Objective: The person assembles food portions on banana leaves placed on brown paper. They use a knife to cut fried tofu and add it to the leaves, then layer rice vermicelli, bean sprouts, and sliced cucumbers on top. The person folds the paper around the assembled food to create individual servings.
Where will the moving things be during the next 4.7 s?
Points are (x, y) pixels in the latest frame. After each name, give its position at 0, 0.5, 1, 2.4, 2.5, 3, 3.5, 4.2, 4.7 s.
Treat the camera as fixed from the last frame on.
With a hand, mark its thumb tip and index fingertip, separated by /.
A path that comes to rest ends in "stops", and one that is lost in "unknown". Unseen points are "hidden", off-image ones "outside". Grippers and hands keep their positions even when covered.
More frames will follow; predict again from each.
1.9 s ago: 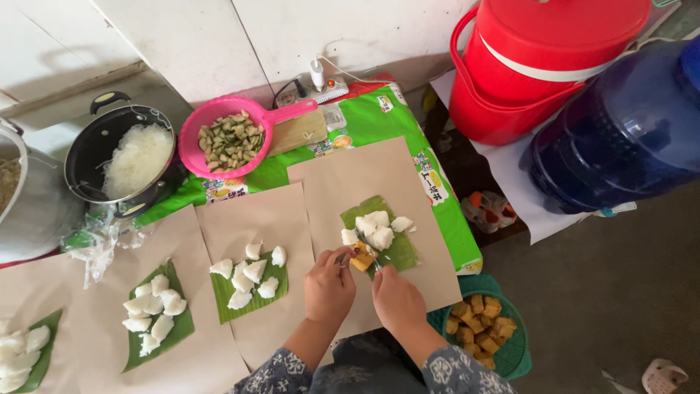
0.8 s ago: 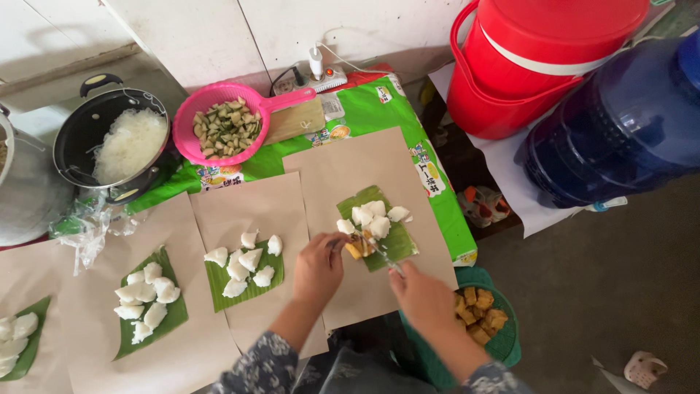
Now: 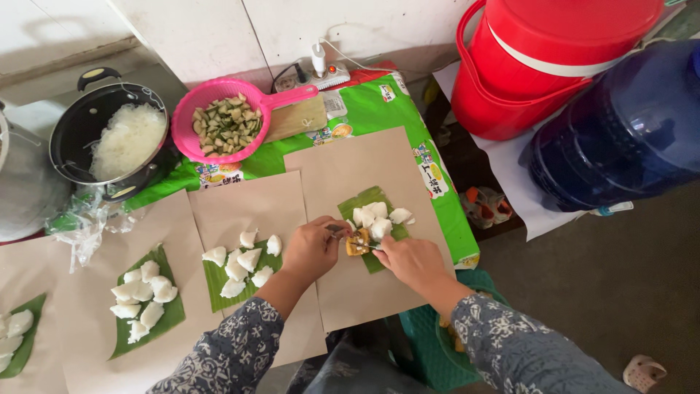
table knife: (372, 247) (391, 243) (402, 244) (510, 319) (516, 332) (529, 353) (537, 329) (251, 320) (247, 320)
metal fork: (340, 232) (341, 230) (340, 227) (457, 317) (466, 316) (458, 311) (436, 323) (125, 298) (170, 290)
fried tofu piece: hidden hidden hidden hidden hidden hidden (490, 334) (172, 292) (190, 287)
left hand: (337, 234)/(348, 233) (337, 235)/(349, 236) (341, 226)/(346, 229) (464, 318)/(466, 319) (467, 321)/(472, 315) (461, 314)/(465, 314) (432, 319)/(442, 319) (132, 293)/(140, 291) (171, 292)/(178, 286)
right hand: (379, 251)/(396, 251) (401, 250)/(419, 248) (412, 252)/(434, 253) (523, 340)/(527, 366) (529, 354)/(532, 383) (541, 373)/outside (550, 359)/(541, 381) (267, 334)/(286, 333) (263, 336)/(281, 344)

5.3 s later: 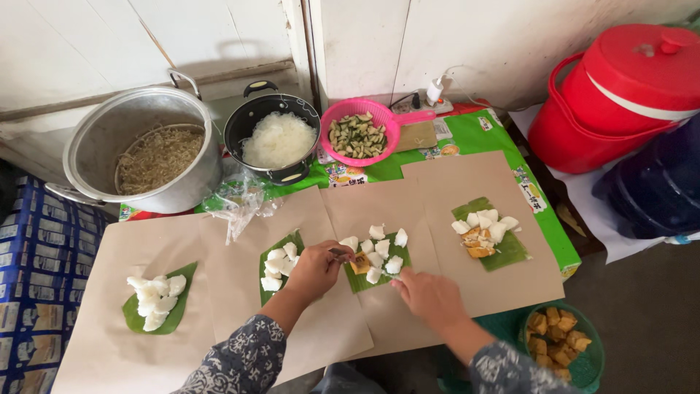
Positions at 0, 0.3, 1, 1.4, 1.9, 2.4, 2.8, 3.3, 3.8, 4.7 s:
table knife: (387, 276) (374, 262) (393, 261) (385, 276) (381, 272) (390, 271) (378, 291) (386, 291) (397, 301) (375, 290)
metal fork: (343, 255) (344, 252) (342, 251) (344, 276) (349, 276) (334, 247) (323, 250) (336, 266) (335, 272) (347, 271)
left hand: (343, 256)/(349, 260) (343, 255)/(353, 254) (342, 254)/(352, 254) (346, 277)/(357, 270) (342, 280)/(358, 276) (333, 245)/(338, 245) (326, 248)/(329, 248) (338, 264)/(342, 263) (339, 271)/(343, 268) (347, 273)/(352, 268)
right hand: (394, 281)/(408, 281) (385, 266)/(403, 264) (406, 267)/(423, 261) (398, 291)/(410, 297) (385, 278)/(398, 287) (401, 286)/(410, 295) (390, 308)/(398, 324) (390, 308)/(395, 318) (408, 320)/(418, 331) (372, 303)/(379, 311)

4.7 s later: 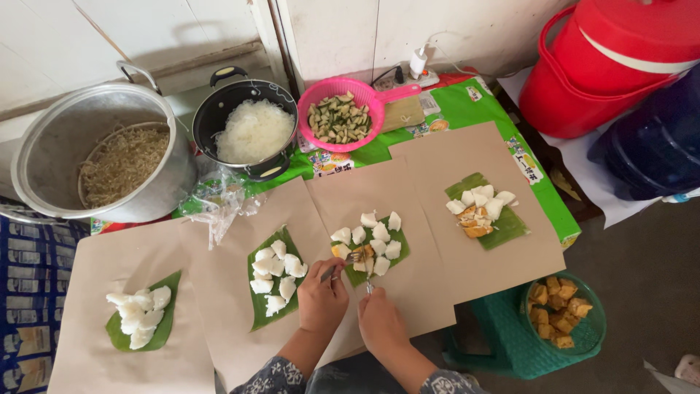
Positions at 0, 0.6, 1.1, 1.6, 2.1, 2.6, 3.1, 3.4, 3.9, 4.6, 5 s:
table knife: (369, 281) (377, 286) (367, 283) (365, 271) (382, 265) (398, 288) (383, 268) (456, 268) (614, 338) (591, 348) (607, 328)
metal fork: (337, 266) (336, 266) (313, 254) (341, 240) (326, 242) (305, 242) (316, 242) (367, 246) (553, 309) (532, 301) (544, 296)
fried tofu piece: (355, 255) (353, 252) (349, 253) (360, 254) (352, 253) (356, 249) (361, 240) stops
left hand: (336, 268)/(342, 263) (339, 267)/(345, 260) (314, 250)/(318, 248) (340, 240)/(345, 237) (326, 240)/(329, 240) (302, 242)/(307, 240) (318, 240)/(321, 238) (375, 244)/(382, 242) (552, 311)/(561, 308) (532, 305)/(539, 303) (553, 295)/(556, 296)
right hand: (366, 295)/(374, 302) (379, 307)/(388, 314) (374, 302)/(385, 308) (372, 284)/(381, 290) (391, 287)/(398, 293) (409, 301)/(423, 307) (400, 284)/(406, 293) (474, 302)/(473, 319) (610, 362)/(605, 375) (592, 370)/(590, 383) (607, 357)/(600, 365)

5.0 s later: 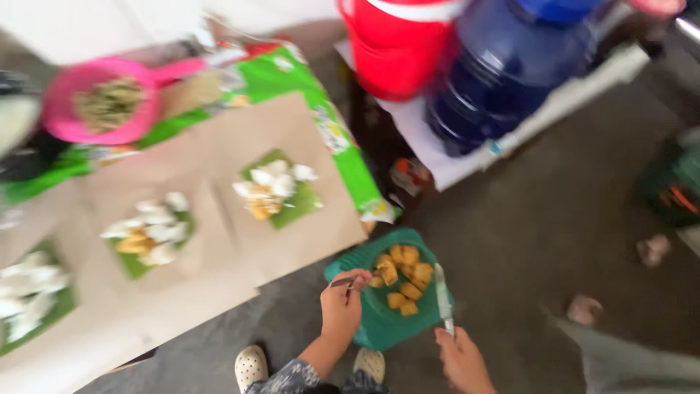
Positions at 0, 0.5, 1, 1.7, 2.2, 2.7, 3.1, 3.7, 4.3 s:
table knife: (444, 300) (182, 306) (16, 368) (23, 347) (20, 348) (3, 343) (6, 333) (16, 330) (203, 291)
metal fork: (353, 280) outside outside outside outside outside outside outside (97, 318)
fried tofu piece: (386, 270) (17, 332) outside outside outside outside outside outside outside
left hand: (361, 277)/(366, 278) outside outside outside outside outside outside outside (89, 318)/(102, 304)
right hand: (442, 331)/(440, 339) (191, 332)/(203, 331) (14, 384)/(41, 380) (24, 370)/(50, 369) (17, 361)/(45, 356) outside/(37, 339) (8, 336)/(43, 322) (3, 340)/(46, 326) (212, 318)/(238, 343)

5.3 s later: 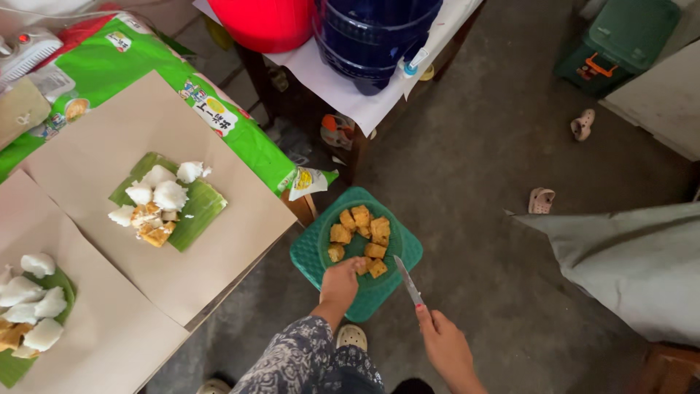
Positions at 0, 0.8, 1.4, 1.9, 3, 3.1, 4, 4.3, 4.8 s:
table knife: (409, 283) (234, 340) outside outside outside outside outside outside outside
metal fork: (359, 266) outside outside outside outside outside outside outside outside
fried tofu piece: (362, 265) (157, 366) outside outside outside outside outside outside outside
left hand: (355, 265)/(361, 261) outside outside outside outside outside outside outside outside
right hand: (422, 308)/(426, 332) (241, 389)/(267, 391) outside outside outside outside outside outside outside

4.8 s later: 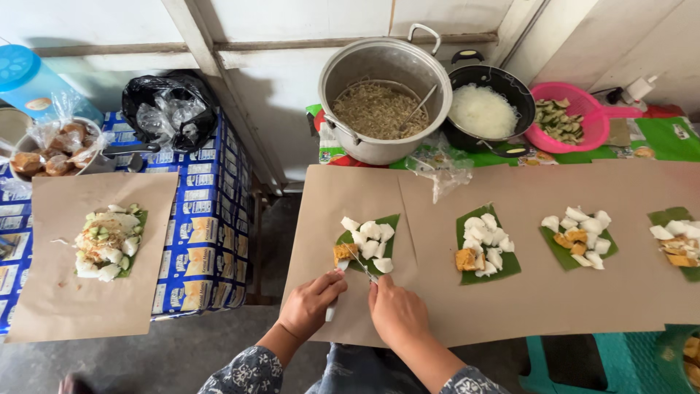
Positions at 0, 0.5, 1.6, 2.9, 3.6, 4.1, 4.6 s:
table knife: (367, 273) (359, 259) (373, 269) (574, 178) stops
metal fork: (336, 287) (336, 287) (331, 219) (487, 134) hidden hidden hidden
left hand: (332, 296)/(344, 286) (330, 300)/(342, 291) (330, 220)/(336, 218) (504, 133)/(491, 120) (361, 135)/(353, 122) (357, 90)/(353, 85) (463, 91)/(465, 78)
right hand: (373, 286)/(385, 292) (362, 270)/(370, 275) (381, 282)/(388, 290) (555, 147)/(556, 135) (362, 129)/(358, 122) (377, 120)/(374, 103) (449, 126)/(449, 116)

